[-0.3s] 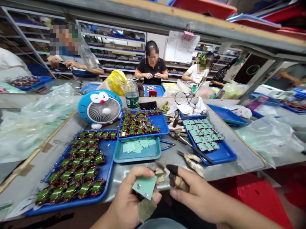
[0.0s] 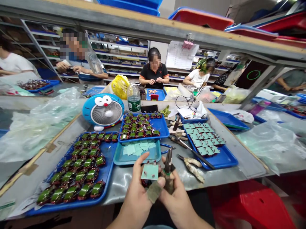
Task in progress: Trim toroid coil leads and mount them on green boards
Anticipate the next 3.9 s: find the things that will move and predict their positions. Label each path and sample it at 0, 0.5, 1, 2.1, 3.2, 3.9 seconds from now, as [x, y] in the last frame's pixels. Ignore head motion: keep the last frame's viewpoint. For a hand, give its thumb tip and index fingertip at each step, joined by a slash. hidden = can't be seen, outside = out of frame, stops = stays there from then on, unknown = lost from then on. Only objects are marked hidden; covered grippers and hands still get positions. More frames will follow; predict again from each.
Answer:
toroid coil with green board: [150, 174] [152, 176] [154, 184] [144, 180] [132, 171] [144, 171]
needle-nose pliers with taped handles: [168, 172] [175, 169] [174, 178] [183, 174] [175, 170] [174, 170]
left hand: [162, 180]/[147, 154] [162, 183]/[152, 170] [164, 191]/[156, 173] [156, 187]/[145, 167] [125, 156]/[142, 163] [133, 156]/[148, 157]
right hand: [159, 186]/[162, 160] [169, 181]/[167, 171] [182, 187]/[172, 178] [181, 183]/[177, 177] [170, 182]/[171, 171] [170, 187]/[169, 174]

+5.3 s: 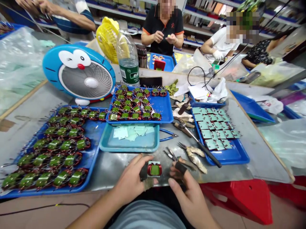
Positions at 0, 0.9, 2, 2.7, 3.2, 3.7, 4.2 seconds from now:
hammer with black grip: [198, 144] [198, 144] [193, 137] [206, 172] [184, 192] [193, 195] [213, 208]
left hand: [155, 182]/[155, 160] [148, 177]/[156, 165] [155, 184]/[152, 159] [155, 185]/[152, 161] [163, 180]/[160, 168] [161, 182]/[157, 169] [155, 177]/[152, 177]
right hand: [172, 181]/[173, 167] [149, 174]/[154, 167] [194, 142]/[197, 140] [210, 177]/[202, 177] [192, 215]/[185, 192] [198, 225]/[198, 202] outside/[206, 224]

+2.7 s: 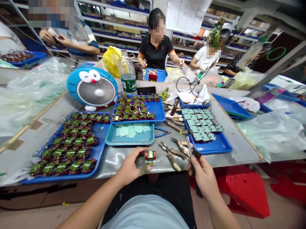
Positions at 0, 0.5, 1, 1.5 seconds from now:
hammer with black grip: [191, 156] [173, 169] [178, 167] [188, 168]
left hand: [151, 167]/[148, 150] [157, 162]/[155, 155] [154, 160]/[152, 152] [149, 155]/[147, 154]
right hand: [192, 156]/[189, 160] [178, 183]/[173, 167] [181, 186]/[179, 167] [187, 188]/[179, 171]

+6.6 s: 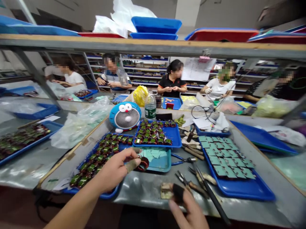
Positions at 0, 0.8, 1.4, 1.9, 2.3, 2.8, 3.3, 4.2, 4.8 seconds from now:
copper toroid coil with green core: [142, 163] [173, 176] [171, 179] [169, 182] [166, 185] [165, 196] [167, 202] [167, 210] [160, 192]
left hand: [139, 160]/[137, 166] [170, 181]/[172, 172] [169, 179]/[170, 176] [165, 185]/[173, 173] [172, 205]/[173, 176] [173, 214]/[174, 195] outside/[174, 201] [173, 228]/[172, 213] [166, 204]/[170, 191]
right hand: [167, 203]/[168, 183] [176, 179]/[174, 172] [175, 186]/[173, 177] [176, 191]/[172, 177] [180, 190]/[174, 182] [181, 200]/[175, 186] [180, 213]/[175, 196] [190, 220]/[188, 228] [194, 203]/[184, 187]

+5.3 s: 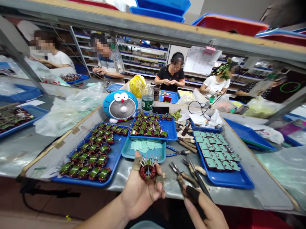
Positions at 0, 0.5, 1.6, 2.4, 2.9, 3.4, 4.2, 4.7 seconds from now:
copper toroid coil with green core: [148, 170] [149, 172] [164, 134] stops
copper toroid coil with green core: [109, 139] [109, 139] [109, 139] [109, 142] [131, 155] [128, 161] [141, 179] [146, 191]
left hand: [138, 153]/[160, 171] [139, 155]/[160, 177] [140, 176]/[139, 182] unknown
right hand: [186, 204]/[183, 188] [184, 206]/[182, 192] [164, 126]/[164, 125] [102, 139]/[103, 134] [132, 149]/[135, 155] [140, 165]/[143, 151] [155, 180]/[151, 172] [159, 190]/[151, 179]

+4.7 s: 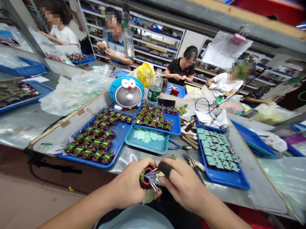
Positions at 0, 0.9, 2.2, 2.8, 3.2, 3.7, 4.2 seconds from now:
copper toroid coil with green core: [148, 178] [149, 174] [152, 185] [154, 173] [141, 168] [145, 166] [150, 164]
dark-handled cutters: hidden hidden hidden hidden [195, 123] [188, 141] [175, 174]
left hand: [158, 194]/[157, 176] [154, 185]/[156, 171] [160, 195]/[160, 185] [156, 181]/[159, 170] [154, 179]/[148, 166] unknown
right hand: [164, 180]/[157, 169] [160, 182]/[159, 190] [167, 188]/[168, 196] [164, 186]/[160, 181] [169, 180]/[166, 165] unknown

